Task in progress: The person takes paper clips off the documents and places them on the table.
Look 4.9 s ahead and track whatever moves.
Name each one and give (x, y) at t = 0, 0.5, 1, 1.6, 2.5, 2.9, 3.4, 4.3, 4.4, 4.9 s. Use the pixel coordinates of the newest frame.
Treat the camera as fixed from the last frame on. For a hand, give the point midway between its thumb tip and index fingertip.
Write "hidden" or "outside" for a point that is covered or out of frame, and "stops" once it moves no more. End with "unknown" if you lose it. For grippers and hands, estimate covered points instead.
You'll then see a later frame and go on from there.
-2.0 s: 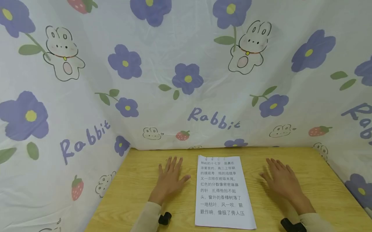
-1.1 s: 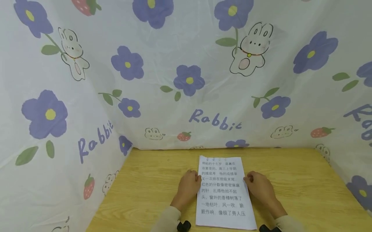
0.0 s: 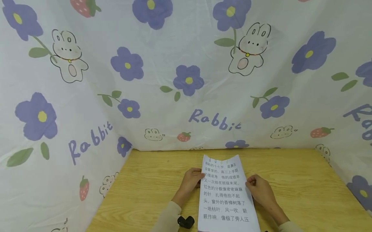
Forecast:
pale paper clip: (227, 157) (227, 157) (227, 157) (227, 157) hidden hidden hidden (235, 151) (235, 150) (235, 146)
left hand: (198, 170) (199, 171) (201, 168) (201, 166) (201, 162) stops
right hand: (241, 181) (241, 177) (240, 176) (241, 172) (228, 148) (223, 150) (226, 152) (228, 149) (228, 149) (231, 145)

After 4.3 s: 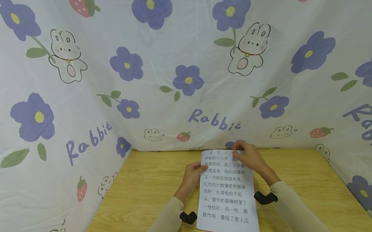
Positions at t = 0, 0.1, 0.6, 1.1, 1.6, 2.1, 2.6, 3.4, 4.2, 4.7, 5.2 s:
pale paper clip: (235, 151) (235, 151) (236, 147) (244, 145) (256, 144) (267, 148) (275, 153) (279, 162) (279, 165) hidden hidden
right hand: (227, 150) (228, 149) (230, 145) (238, 143) (249, 144) (261, 147) (267, 151) (273, 159) (274, 162) (269, 156) (243, 145)

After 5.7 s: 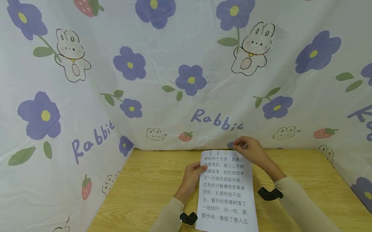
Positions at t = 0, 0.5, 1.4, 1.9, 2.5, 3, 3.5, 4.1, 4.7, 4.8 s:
green paper clip: (226, 152) (226, 152) (229, 151) (229, 151) (230, 151) (231, 146) (233, 145) (245, 142) (260, 143) (262, 143)
right hand: (227, 146) (221, 149) (221, 151) (222, 150) (223, 150) (226, 146) (227, 144) (240, 140) (254, 143) (256, 143)

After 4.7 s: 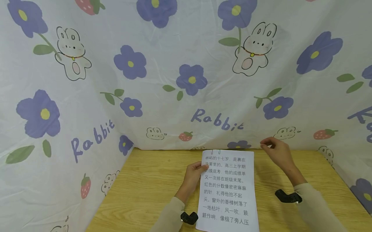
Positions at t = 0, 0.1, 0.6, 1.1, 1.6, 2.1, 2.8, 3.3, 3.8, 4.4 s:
green paper clip: (260, 144) (262, 144) (270, 146) (278, 149) (284, 157) (289, 166) (289, 168) hidden hidden hidden
right hand: (254, 143) (256, 144) (264, 145) (272, 148) (278, 155) (283, 164) (284, 167) (272, 159) (248, 148) (229, 141)

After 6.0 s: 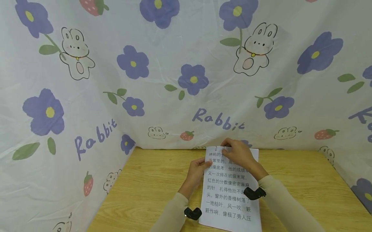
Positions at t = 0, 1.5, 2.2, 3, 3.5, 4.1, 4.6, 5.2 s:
dark paper clip: (224, 148) (225, 147) (229, 140) (233, 139) (243, 137) (260, 141) (274, 143) (285, 149)
right hand: (216, 148) (218, 146) (223, 140) (227, 138) (237, 135) (254, 140) (267, 143) (278, 147)

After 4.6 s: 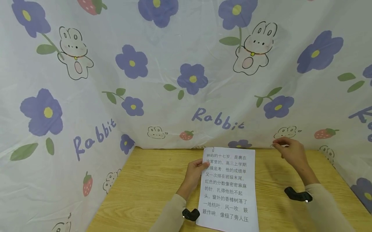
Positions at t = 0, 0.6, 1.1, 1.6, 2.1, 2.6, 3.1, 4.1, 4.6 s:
dark paper clip: (273, 143) (284, 149) (291, 155) (292, 163) (293, 167) (293, 167) hidden hidden hidden
right hand: (266, 142) (277, 147) (284, 154) (287, 160) (288, 163) (289, 164) (287, 163) (257, 146) (243, 143)

